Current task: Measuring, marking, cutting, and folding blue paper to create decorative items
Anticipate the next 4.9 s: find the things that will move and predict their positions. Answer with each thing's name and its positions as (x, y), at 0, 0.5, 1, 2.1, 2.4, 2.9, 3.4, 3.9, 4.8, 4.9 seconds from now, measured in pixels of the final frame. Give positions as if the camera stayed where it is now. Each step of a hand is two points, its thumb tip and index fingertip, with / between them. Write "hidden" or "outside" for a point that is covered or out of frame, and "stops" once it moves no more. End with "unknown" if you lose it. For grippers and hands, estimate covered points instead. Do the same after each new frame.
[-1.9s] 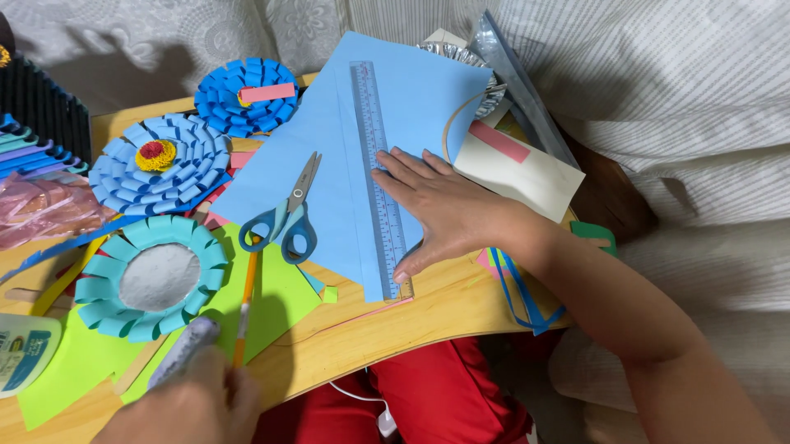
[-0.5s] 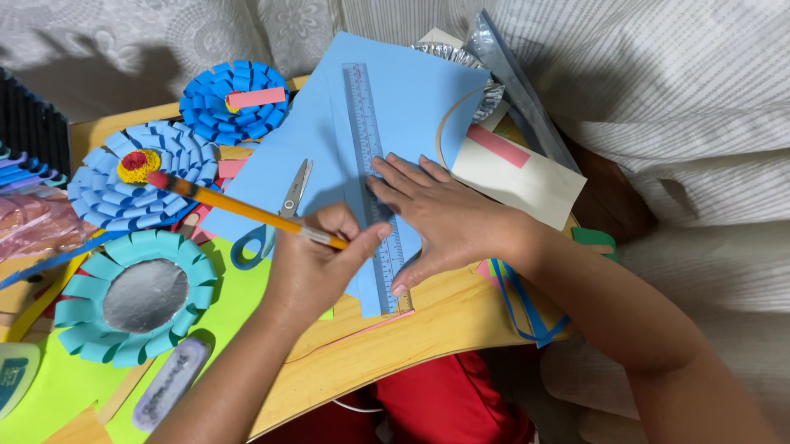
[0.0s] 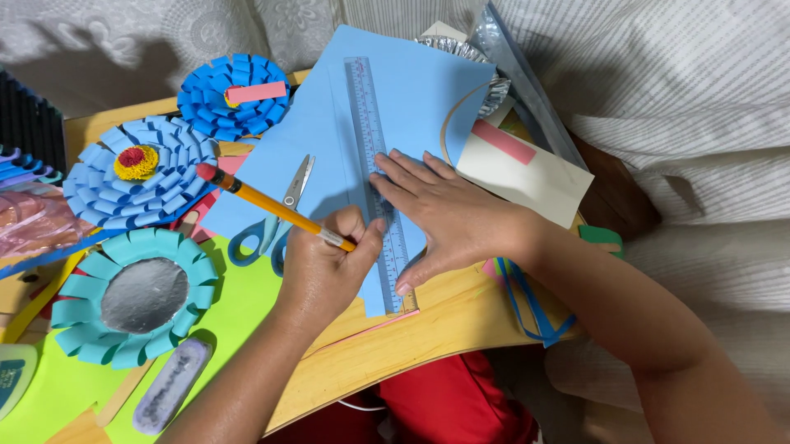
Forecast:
yellow pencil: (278, 210) (283, 212) (285, 212) (289, 213) (292, 213) (296, 215) (238, 153) (267, 162) (314, 179) (314, 179)
clear plastic ruler: (379, 185) (379, 186) (381, 185) (380, 186) (381, 185) (380, 186) (382, 188) (407, 197) (399, 186) (399, 186)
light blue paper strip: (353, 192) (353, 192) (353, 192) (353, 192) (353, 192) (353, 192) (353, 192) (353, 192) (356, 248) (343, 245)
left hand: (379, 224)/(346, 258) (379, 224)/(346, 257) (379, 225)/(349, 259) (380, 225)/(350, 257) (379, 225)/(351, 258) (378, 226)/(348, 258) (351, 200)/(332, 249) (268, 220)/(257, 188) (329, 226)/(321, 218) (349, 217)/(337, 208)
right hand: (402, 297)/(373, 178) (403, 296)/(372, 180) (402, 298)/(374, 179) (403, 297)/(374, 179) (403, 298)/(374, 179) (403, 296)/(373, 179) (405, 296)/(376, 183) (397, 267)/(400, 189) (366, 255)/(359, 232) (358, 245)/(379, 246)

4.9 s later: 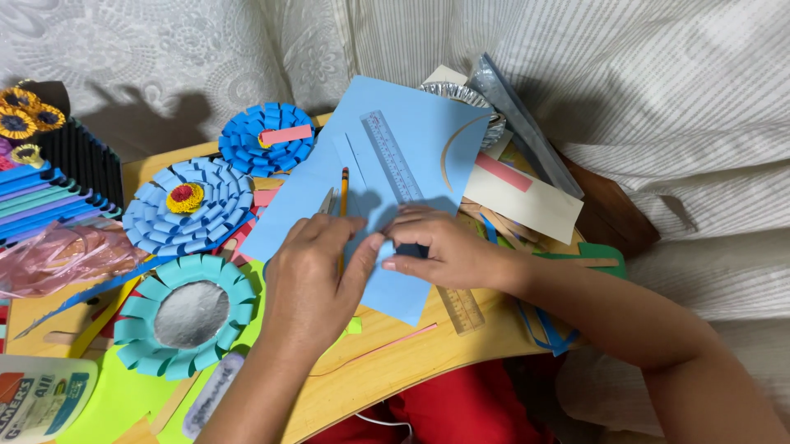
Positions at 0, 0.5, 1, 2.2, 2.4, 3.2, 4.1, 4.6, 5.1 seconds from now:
light blue paper strip: (384, 250) (377, 232) (385, 237) (383, 231) (384, 229) (389, 229) (388, 229) (387, 234) (380, 249)
left hand: (375, 236)/(363, 229) (385, 248)/(379, 251) (396, 258)/(383, 268) (391, 249)/(389, 263) (388, 247)/(388, 264) (389, 250)/(388, 253) (386, 248)/(384, 250) (382, 246)/(383, 254) (371, 236)/(373, 240)
right hand: (381, 262)/(399, 263) (389, 281)/(405, 278) (399, 266)/(399, 244) (399, 249)/(393, 236) (398, 249)/(394, 237) (399, 247)/(395, 237) (394, 259)/(389, 236) (391, 262)/(386, 240) (384, 258)/(383, 225)

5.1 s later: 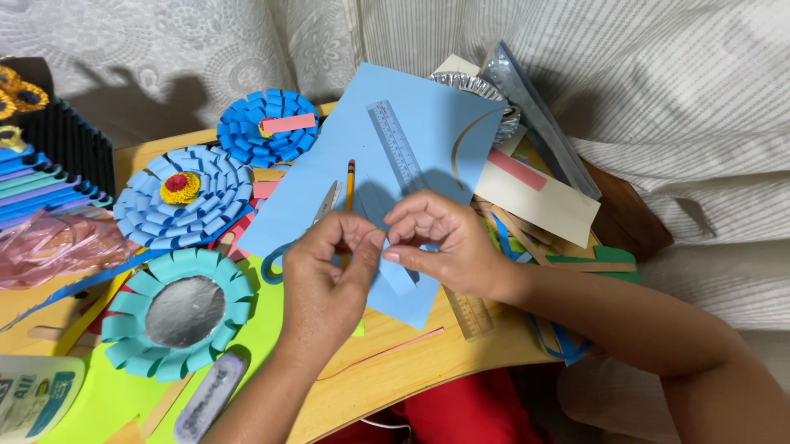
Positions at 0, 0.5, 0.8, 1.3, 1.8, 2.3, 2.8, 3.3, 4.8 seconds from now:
light blue paper strip: (386, 253) (361, 245) (360, 247) (361, 245) (360, 249) (388, 208) (386, 218) (388, 230) (398, 235)
left hand: (374, 234)/(377, 239) (353, 222)/(352, 221) (349, 218)/(349, 222) (360, 227)/(351, 224) (346, 223)/(351, 227) (365, 242)/(359, 218) (378, 241)/(378, 241) (377, 240)/(372, 242) (386, 245)/(387, 252)
right hand: (388, 258)/(387, 223) (362, 242)/(370, 213) (364, 249)/(370, 234) (369, 246)/(372, 234) (367, 258)/(364, 251) (416, 212)/(396, 197) (409, 229)/(391, 205) (398, 249)/(390, 222) (405, 244)/(394, 224)

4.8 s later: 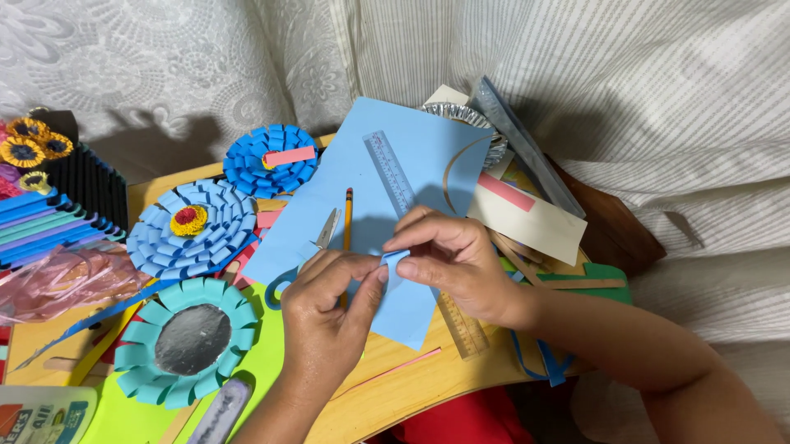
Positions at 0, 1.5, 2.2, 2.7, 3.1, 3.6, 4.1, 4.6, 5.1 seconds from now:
light blue paper strip: (393, 259) (394, 269) (398, 250) (360, 254) (362, 258) (367, 272) (389, 217) (382, 242) (372, 261)
left hand: (382, 269)/(383, 275) (386, 276)/(387, 285) (395, 275)/(386, 280) (357, 258)/(351, 245) (374, 270)/(364, 241) (378, 282)/(379, 253) (371, 267)/(378, 267) (350, 256)/(350, 236) (366, 262)/(360, 236)
right hand: (400, 268)/(389, 249) (393, 261)/(389, 250) (407, 231)/(398, 224) (397, 245)/(384, 228) (394, 247)/(383, 234) (391, 273)/(399, 264) (398, 215)/(388, 208) (388, 247)/(386, 235) (392, 268)/(378, 248)

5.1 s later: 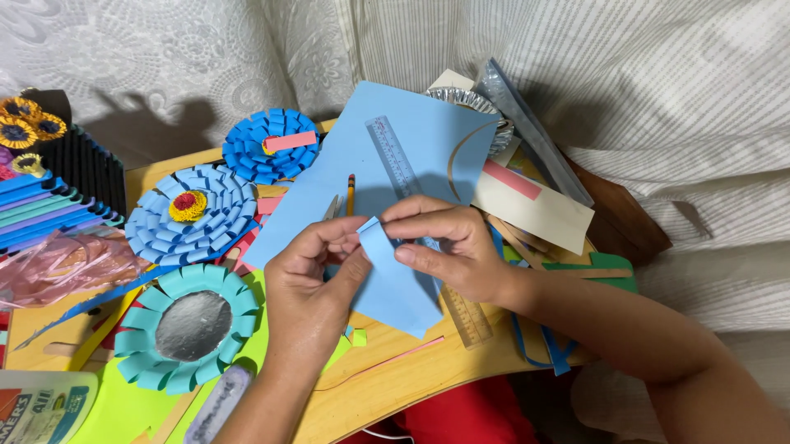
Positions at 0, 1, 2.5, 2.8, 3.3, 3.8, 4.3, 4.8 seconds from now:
light blue paper strip: (378, 247) (400, 222) (409, 276) (401, 277) (390, 272) (386, 274) (392, 277) (395, 277)
left hand: (371, 248)/(365, 221) (382, 255)/(370, 235) (400, 276)/(395, 260) (391, 269)/(388, 257) (378, 251)/(373, 245) (379, 253)/(381, 250) (381, 256)/(386, 250) (383, 256)/(389, 253)
right hand: (398, 254)/(383, 234) (400, 226)/(405, 206) (428, 264)/(396, 231) (422, 263)/(400, 230) (394, 253)/(383, 217) (396, 246)/(391, 226) (395, 247)/(397, 231) (393, 248)/(397, 233)

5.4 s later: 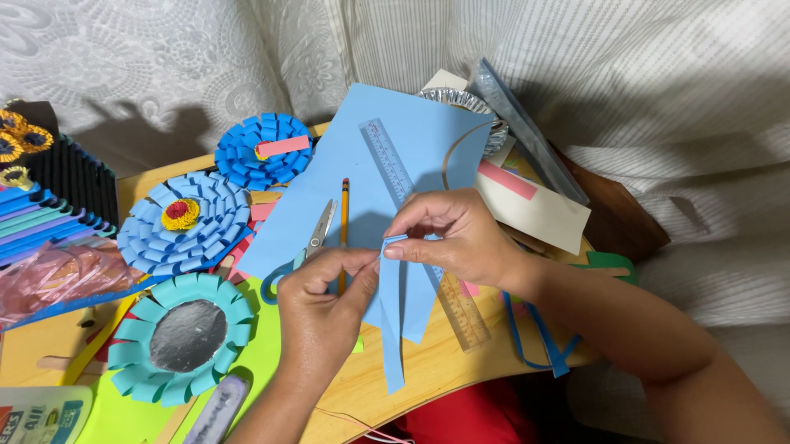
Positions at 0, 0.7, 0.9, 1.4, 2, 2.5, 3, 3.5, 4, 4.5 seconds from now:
light blue paper strip: (390, 284) (391, 285) (392, 285) (392, 286) (393, 287) (389, 282) (386, 243) (381, 239) stops
left hand: (376, 263)/(382, 262) (378, 264)/(384, 262) (377, 264)/(384, 266) (378, 264)/(385, 267) (380, 263)/(387, 266) (380, 263)/(385, 256) (398, 272)/(366, 226) (386, 256)/(368, 242) (378, 257)/(365, 239) (370, 254)/(365, 237)
right hand: (389, 253)/(392, 239) (388, 253)/(393, 243) (388, 253)/(395, 243) (388, 253)/(397, 244) (388, 251)/(397, 244) (393, 245)/(403, 237) (402, 213)/(412, 210) (396, 215)/(407, 211) (393, 220)/(403, 216) (390, 223)/(394, 205)

